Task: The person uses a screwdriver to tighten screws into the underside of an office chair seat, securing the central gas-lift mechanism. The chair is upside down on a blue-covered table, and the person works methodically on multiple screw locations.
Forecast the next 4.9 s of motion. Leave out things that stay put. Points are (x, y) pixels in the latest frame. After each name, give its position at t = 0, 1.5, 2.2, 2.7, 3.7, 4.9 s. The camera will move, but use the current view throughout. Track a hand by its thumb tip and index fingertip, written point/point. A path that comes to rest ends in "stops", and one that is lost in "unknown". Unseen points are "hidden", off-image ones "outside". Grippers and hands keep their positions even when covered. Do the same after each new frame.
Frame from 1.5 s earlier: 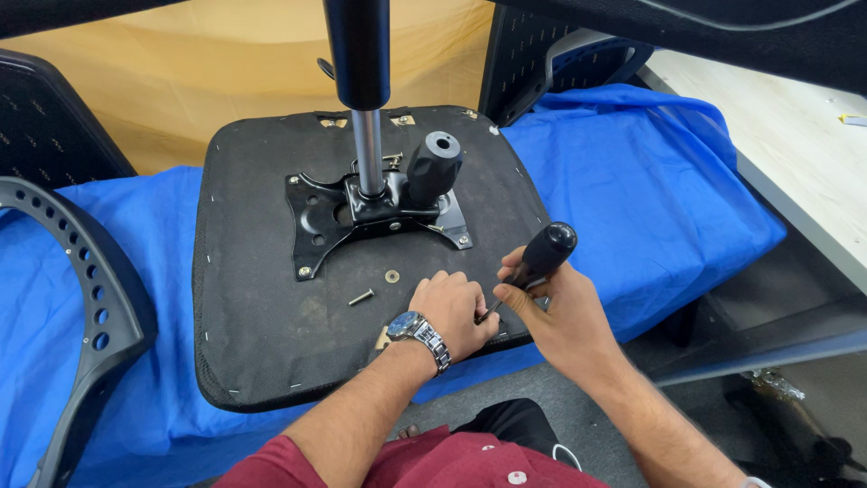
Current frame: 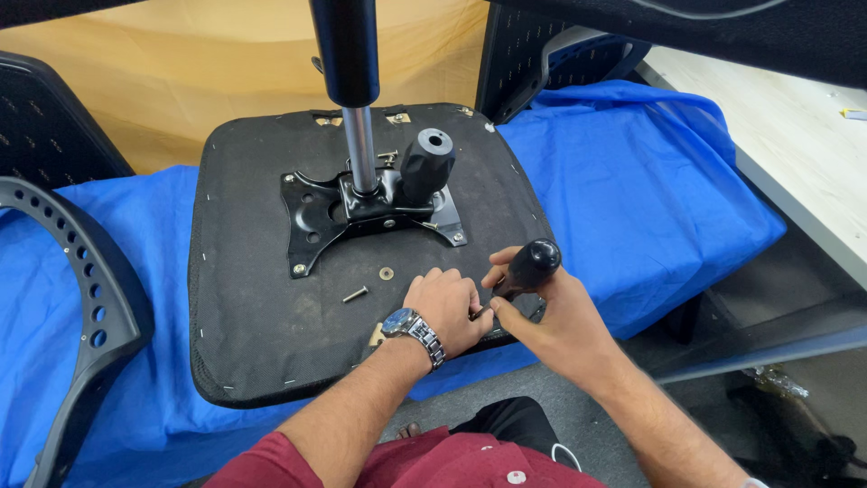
right hand: (498, 307)/(495, 265) (488, 295)/(503, 265) (481, 294)/(508, 278) (480, 302)/(508, 277) (488, 293)/(504, 267) (485, 295)/(507, 268)

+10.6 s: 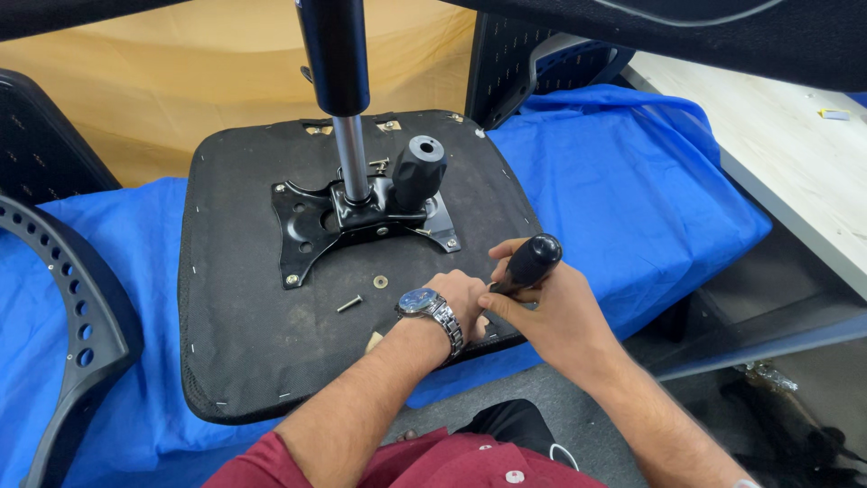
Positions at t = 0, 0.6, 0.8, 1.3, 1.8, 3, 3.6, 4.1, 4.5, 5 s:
black-handled screwdriver: (523, 270) (526, 267) (523, 275) (519, 265) (524, 269) (515, 255) (516, 261) (526, 269) (519, 264) (522, 252)
right hand: (485, 301)/(496, 260) (495, 300)/(499, 260) (487, 304)/(508, 278) (490, 293)/(499, 266) (487, 297)/(504, 280) (488, 286)/(493, 257) (484, 290)/(510, 269) (483, 290)/(506, 268) (480, 294)/(502, 263) (492, 286)/(512, 254)

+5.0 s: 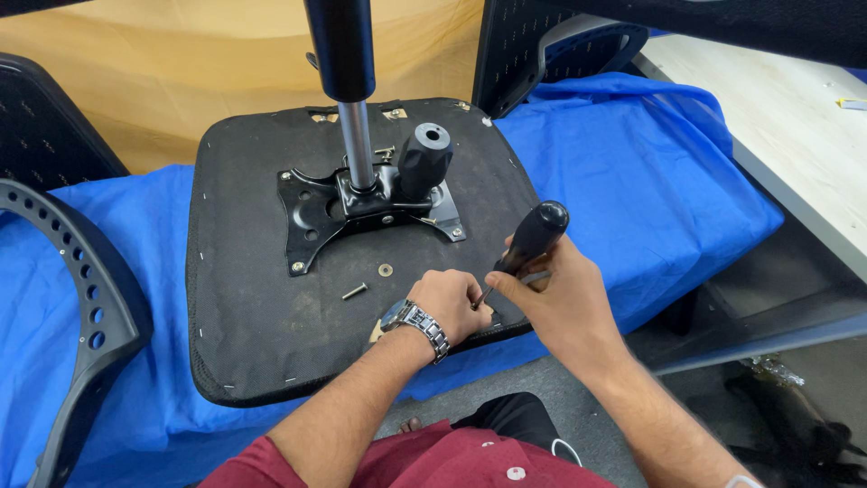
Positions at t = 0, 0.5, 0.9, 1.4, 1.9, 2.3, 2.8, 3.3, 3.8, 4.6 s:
right hand: (495, 280)/(515, 247) (496, 277)/(512, 232) (488, 289)/(503, 259) (490, 279)/(512, 253) (491, 282)/(509, 251) (487, 281)/(511, 258) (488, 281)/(505, 260) (489, 282)/(509, 257) (487, 277)/(494, 246) (489, 286)/(507, 255)

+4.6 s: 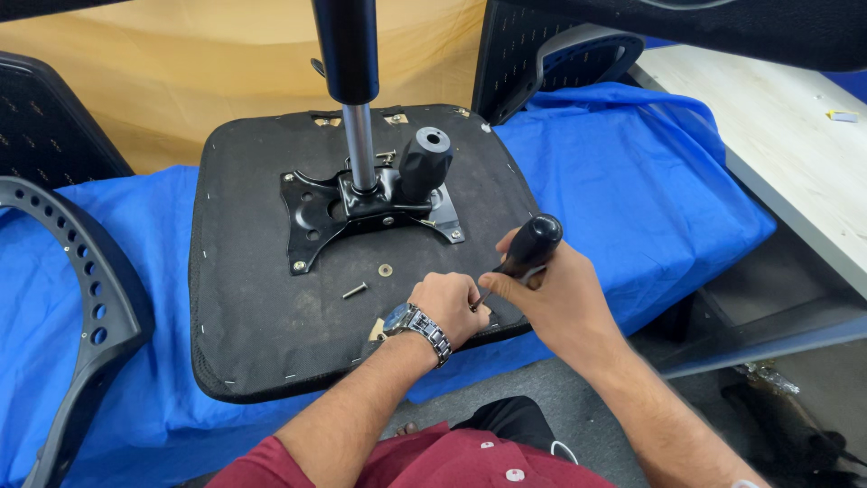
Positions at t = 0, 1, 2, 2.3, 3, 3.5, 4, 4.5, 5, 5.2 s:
black-handled screwdriver: (523, 253) (531, 239) (545, 246) (543, 244) (514, 245) (509, 249) (514, 248) (519, 244) (469, 247) (459, 262)
silver screw with washer: (474, 308) (473, 303) (463, 301) (463, 305) (405, 279) (391, 261) (382, 259) (371, 257) (365, 248) (365, 248)
left hand: (485, 311)/(475, 303) (481, 307)/(473, 303) (459, 300)/(456, 295) (460, 308)/(470, 303) (425, 277)/(410, 275) (399, 268)/(393, 248) (401, 261)/(394, 260) (384, 260)/(377, 250) (311, 270)/(312, 262) (298, 275)/(288, 259)
right hand: (488, 288)/(506, 258) (505, 268)/(514, 230) (516, 250)/(525, 233) (516, 251)/(525, 235) (485, 255)/(493, 238) (484, 252)/(491, 236) (486, 252)/(493, 236) (493, 244)/(500, 229) (457, 237)/(458, 232) (451, 247)/(448, 254)

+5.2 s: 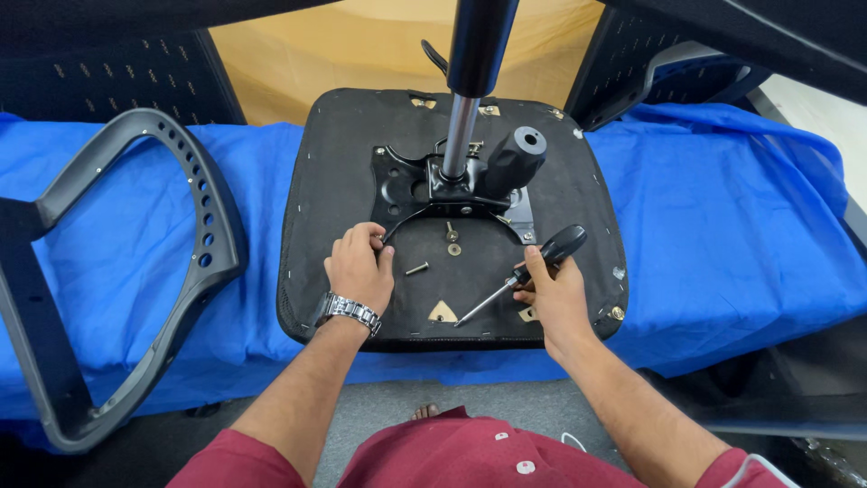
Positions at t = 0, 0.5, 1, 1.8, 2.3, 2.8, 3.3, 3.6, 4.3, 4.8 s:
black-handled screwdriver: (535, 264) (526, 253) (448, 195) (429, 186) (427, 186) (425, 184) (418, 186) (418, 182) (411, 184) (408, 177)
left hand: (388, 251)/(383, 236) (382, 254)/(377, 245) (387, 258)/(383, 250) (388, 257)/(384, 250) (386, 252)/(380, 251) (386, 255)/(382, 254) (379, 251)/(382, 250) (381, 252)/(383, 250) (392, 249)/(387, 241) (392, 254)/(388, 242)
right hand: (530, 248)/(525, 255) (519, 238)/(523, 239) (426, 200)/(440, 185) (405, 199)/(419, 178) (403, 202)/(414, 181) (401, 197)/(414, 176) (395, 204)/(406, 182) (395, 200)/(406, 178) (392, 208)/(392, 178) (387, 212)/(398, 181)

